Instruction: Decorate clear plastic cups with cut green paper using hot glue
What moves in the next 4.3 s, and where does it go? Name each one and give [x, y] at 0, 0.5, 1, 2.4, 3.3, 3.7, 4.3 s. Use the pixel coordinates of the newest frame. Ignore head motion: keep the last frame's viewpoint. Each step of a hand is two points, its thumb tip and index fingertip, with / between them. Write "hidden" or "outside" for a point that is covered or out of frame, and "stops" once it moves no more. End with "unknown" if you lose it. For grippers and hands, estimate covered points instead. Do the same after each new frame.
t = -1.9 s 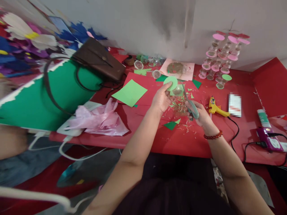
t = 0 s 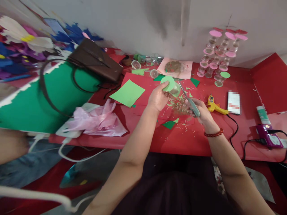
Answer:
left hand: [167, 81]/[168, 79] [168, 81]/[170, 80] [168, 81]/[170, 80] [171, 84]/[171, 81] stops

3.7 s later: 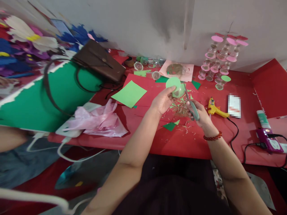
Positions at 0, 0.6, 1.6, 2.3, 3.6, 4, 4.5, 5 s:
left hand: [174, 87]/[175, 84] [173, 86]/[173, 84] [167, 82]/[168, 80] [166, 82]/[169, 80] [168, 84]/[169, 78] [168, 83]/[169, 79] [166, 83]/[167, 78] [166, 84]/[167, 80]

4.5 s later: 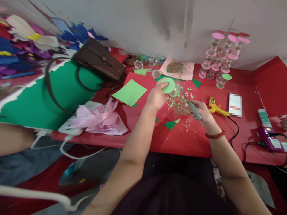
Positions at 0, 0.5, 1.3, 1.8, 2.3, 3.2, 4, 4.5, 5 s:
clear plastic cup assembly with green paper ends: [171, 88] [171, 88] [182, 100] [188, 98] [176, 88] [177, 89] [173, 88] [170, 87] [170, 88]
scissors with gray-green handles: [191, 105] [191, 105] [200, 98] [203, 98] [192, 101] [192, 103] [191, 104] [190, 105] [193, 104]
left hand: [166, 82]/[167, 76] [166, 83]/[167, 79] [181, 96]/[184, 84] [184, 99]/[188, 92] [171, 85]/[175, 84] [171, 85]/[176, 82] [165, 82]/[171, 80] [163, 80]/[168, 77] [165, 83]/[170, 77]
right hand: [182, 106]/[185, 107] [183, 105]/[186, 105] [190, 101]/[196, 97] [192, 98]/[199, 97] [186, 100]/[187, 103] [187, 100]/[189, 104] [183, 105]/[186, 105] [182, 106]/[182, 106] [184, 105]/[186, 104]

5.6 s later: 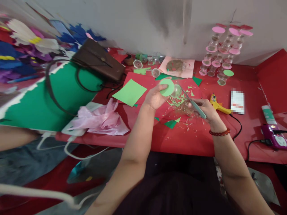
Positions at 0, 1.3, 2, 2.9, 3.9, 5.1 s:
clear plastic cup assembly with green paper ends: [171, 89] [173, 84] [173, 83] [173, 85] [176, 84] [175, 83]
scissors with gray-green handles: [193, 104] [192, 95] stops
left hand: [166, 84]/[170, 75] [167, 82]/[171, 81] [167, 84]/[171, 79] [167, 83]/[170, 81] [170, 84]/[176, 82] [168, 83]/[173, 82]
right hand: [186, 106]/[184, 103] [190, 103]/[190, 94] [188, 103]/[188, 99] [188, 102]/[192, 95] [192, 103]/[191, 94] [186, 102]/[187, 101]

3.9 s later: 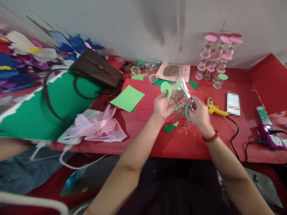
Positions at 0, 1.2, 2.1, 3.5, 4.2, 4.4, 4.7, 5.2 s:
clear plastic cup assembly with green paper ends: [173, 89] [171, 88] [168, 87] [189, 99] [185, 99] [184, 96] [187, 93] [186, 93]
scissors with gray-green handles: [189, 100] [188, 101] [184, 107] [185, 116] stops
left hand: [167, 89]/[173, 88] [165, 89]/[170, 87] [160, 84]/[169, 86] [184, 100]/[186, 100] [177, 91]/[181, 96] [167, 82]/[179, 90] [182, 99]/[183, 96] [188, 104]/[185, 99]
right hand: [189, 107]/[188, 98] [183, 106]/[184, 105] [187, 111]/[188, 105] [184, 104]/[187, 97] [192, 97]/[193, 89] [193, 95]/[189, 98] [195, 94]/[187, 100] [193, 94]/[186, 100]

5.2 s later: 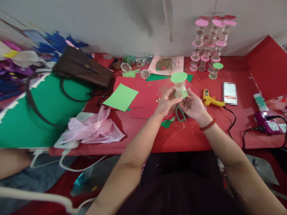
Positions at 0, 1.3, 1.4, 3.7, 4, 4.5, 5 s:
clear plastic cup assembly with green paper ends: [180, 86] [181, 89] [181, 89] [222, 59] stops
left hand: [183, 97]/[180, 92] [184, 97]/[180, 92] [183, 97]/[180, 90] [174, 95]/[177, 95] [174, 94]/[177, 95] [175, 95]/[178, 94] [177, 93]/[177, 89]
right hand: [187, 86]/[180, 93] [178, 96]/[181, 90] [179, 95]/[181, 90] [214, 70]/[219, 66] [213, 68]/[219, 65] [215, 73]/[224, 65] [187, 69]/[186, 62]

